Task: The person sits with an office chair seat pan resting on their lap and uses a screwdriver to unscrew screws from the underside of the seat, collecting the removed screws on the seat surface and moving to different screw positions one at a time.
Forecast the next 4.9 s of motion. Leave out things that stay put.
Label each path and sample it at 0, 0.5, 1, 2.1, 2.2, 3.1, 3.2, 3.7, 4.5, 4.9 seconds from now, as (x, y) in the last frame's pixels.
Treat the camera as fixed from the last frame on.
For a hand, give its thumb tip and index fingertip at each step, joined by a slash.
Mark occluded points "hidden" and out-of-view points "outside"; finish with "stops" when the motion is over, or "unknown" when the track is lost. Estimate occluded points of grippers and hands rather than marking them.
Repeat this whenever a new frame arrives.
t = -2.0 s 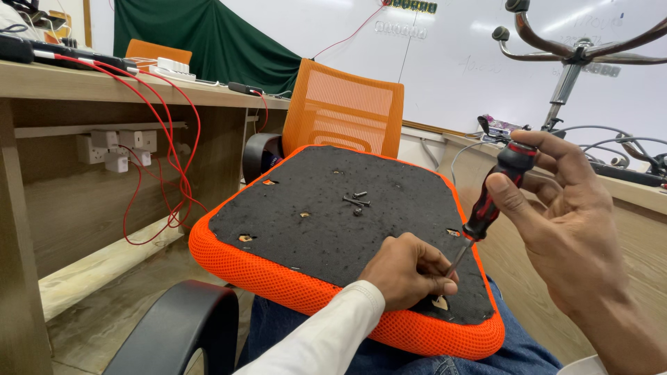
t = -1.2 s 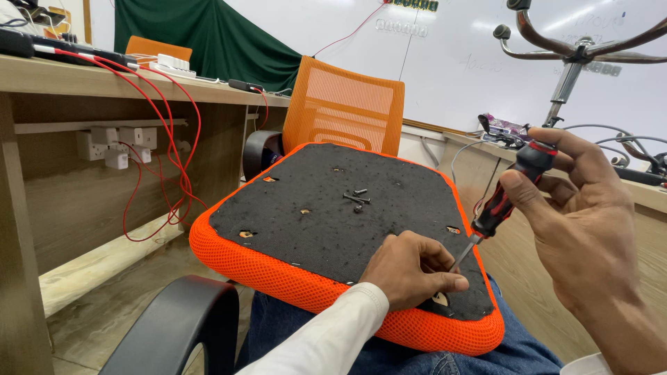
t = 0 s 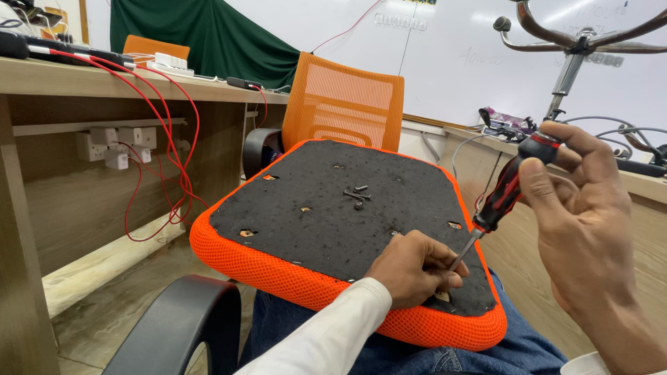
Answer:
left hand: (463, 285)/(463, 274) (465, 280)/(467, 274) (465, 276)/(464, 269) (467, 272)/(468, 268) (465, 276)/(461, 267) (463, 283)/(447, 268) (465, 278)/(458, 268) (463, 281)/(456, 269) (461, 279)/(459, 269) (412, 214)/(381, 177)
right hand: (526, 169)/(546, 133) (530, 171)/(549, 136) (517, 173)/(553, 136) (514, 175)/(557, 110) (518, 173)/(541, 124) (524, 170)/(551, 130) (532, 169)/(551, 129) (519, 172)/(545, 132) (529, 169)/(553, 128) (516, 177)/(549, 131)

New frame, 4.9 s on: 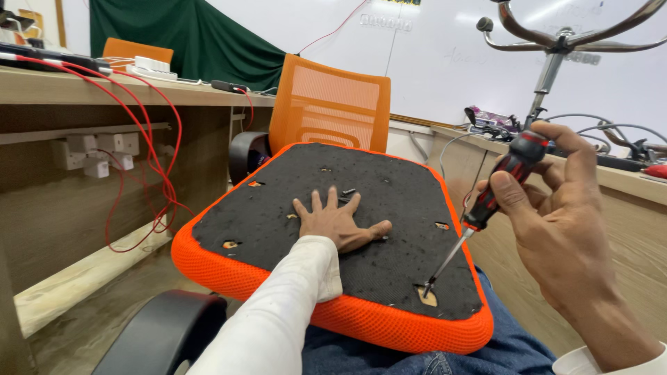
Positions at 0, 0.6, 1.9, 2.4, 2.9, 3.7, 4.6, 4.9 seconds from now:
bunch of black screws: (346, 196) hidden hidden hidden hidden hidden (369, 222) hidden
left hand: (399, 217)/(367, 181) (368, 203)/(355, 194) (371, 217)/(361, 215) (371, 245)/(365, 238) (384, 235)/(371, 236) (375, 191)/(369, 215) (366, 202)/(377, 202) (380, 185)/(376, 213)
right hand: (499, 180)/(529, 134) (496, 182)/(531, 131) (512, 184)/(557, 135) (499, 175)/(530, 130) (519, 164)/(542, 139) (474, 186)/(518, 127) stops

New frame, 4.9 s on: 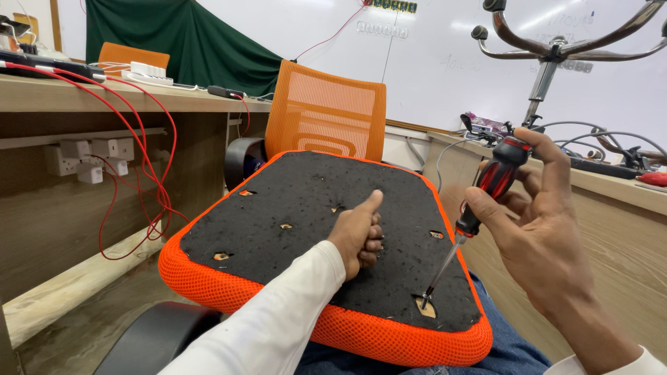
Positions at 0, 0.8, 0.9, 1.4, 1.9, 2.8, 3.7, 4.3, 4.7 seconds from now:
left hand: (377, 194)/(374, 221) (437, 286)/(444, 285) (437, 296)/(444, 291) (436, 306)/(441, 297) (436, 306)/(435, 295) (437, 297)/(441, 297) (432, 305)/(432, 287) (435, 304)/(445, 297) (438, 308)/(435, 292)
right hand: (474, 198)/(517, 139) (484, 194)/(519, 131) (485, 198)/(518, 133) (485, 187)/(515, 136) (479, 186)/(512, 138) (486, 186)/(523, 137) (496, 179)/(514, 127) (490, 191)/(507, 137) (493, 189)/(503, 137)

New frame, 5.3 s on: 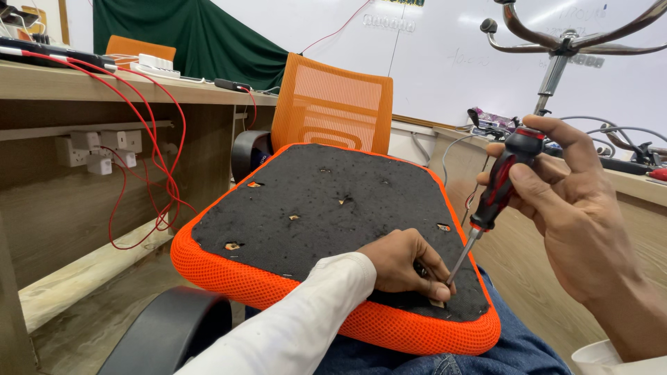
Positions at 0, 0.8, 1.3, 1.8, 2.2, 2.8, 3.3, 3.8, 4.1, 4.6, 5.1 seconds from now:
red and black screwdriver: (489, 208) (495, 205) (497, 205) (488, 200) (494, 192) (512, 199) (507, 210) (506, 216) (498, 215) (517, 204) (492, 198)
bunch of black screws: hidden (419, 268) (417, 264) (416, 265) (413, 251) hidden hidden hidden hidden hidden hidden
single black screw: hidden (441, 283) (438, 280) (432, 276) (432, 261) hidden hidden hidden hidden hidden hidden
left hand: (447, 299)/(451, 291) (443, 302)/(447, 288) (442, 299)/(447, 287) (438, 297)/(447, 285) (443, 277)/(446, 269) (414, 212)/(394, 236) (424, 254)/(400, 255) (429, 237)/(394, 250) (367, 178)/(377, 213) (388, 190)/(385, 223) (381, 200)/(383, 220)
right hand: (519, 173)/(528, 128) (509, 177)/(539, 132) (531, 174)/(549, 131) (519, 178)/(537, 130) (513, 175)/(547, 117) (539, 173)/(574, 130) (504, 201)/(553, 146) (514, 203)/(561, 152) (503, 204)/(551, 145) (517, 196)/(536, 169) (498, 191)/(510, 175)

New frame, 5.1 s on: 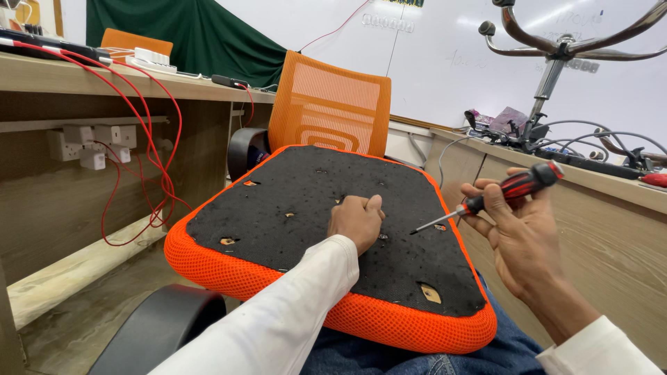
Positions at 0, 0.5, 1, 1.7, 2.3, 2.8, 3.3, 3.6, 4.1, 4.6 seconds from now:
red and black screwdriver: (490, 198) (446, 197) (457, 193) (510, 205) (507, 204) (516, 208) (509, 204) (510, 204) (499, 197) (508, 193)
left hand: (379, 199)/(381, 219) (375, 225)/(380, 212) (382, 230)/(386, 218) (383, 235)/(392, 225) (383, 240)/(393, 229) (381, 234)/(382, 238) (403, 231)/(389, 241) (410, 238)/(383, 254) (388, 253)/(354, 281) (362, 254)/(347, 263)
right hand: (496, 190)/(508, 175) (450, 189)/(462, 175) (458, 187)/(471, 171) (510, 195)/(533, 186) (499, 197)/(517, 184) (515, 195)/(537, 185) (504, 194)/(524, 182) (505, 192)/(525, 177) (499, 185)/(490, 192) (509, 179)/(502, 186)

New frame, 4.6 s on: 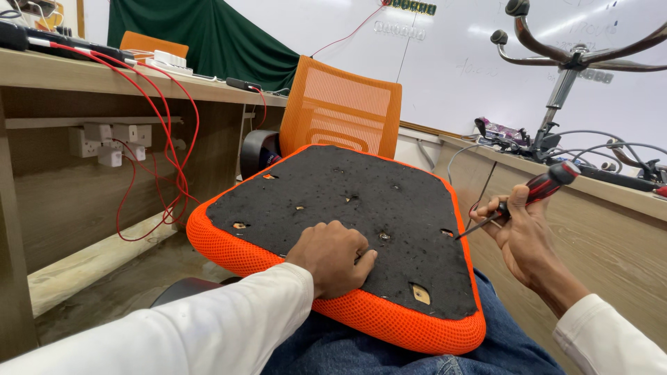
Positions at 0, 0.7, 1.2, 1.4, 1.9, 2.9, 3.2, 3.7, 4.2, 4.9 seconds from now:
red and black screwdriver: (518, 200) (509, 201) (501, 194) (488, 191) (493, 190) (494, 198) (493, 201) (500, 210) (514, 219) (510, 227)
orange chair seat pan with black underside: (338, 230) (339, 231) (339, 232) (339, 231) (341, 227) (349, 230) (363, 230) (379, 234) (377, 237) (389, 235)
left hand: (371, 255)/(356, 263) (370, 258)/(359, 264) (369, 258)/(357, 270) (371, 257)/(357, 269) (353, 250)/(338, 255) (369, 247)/(360, 263) (351, 232)/(331, 246) (330, 203)/(305, 218) (346, 249)/(338, 265) (321, 206)/(301, 222)
right hand: (519, 185)/(512, 192) (509, 189)/(507, 195) (493, 184)/(492, 191) (476, 189)/(479, 188) (479, 183)/(483, 185) (478, 188)/(480, 198) (477, 191)/(480, 199) (483, 199)/(486, 206) (501, 204)/(499, 212) (494, 212)/(499, 219)

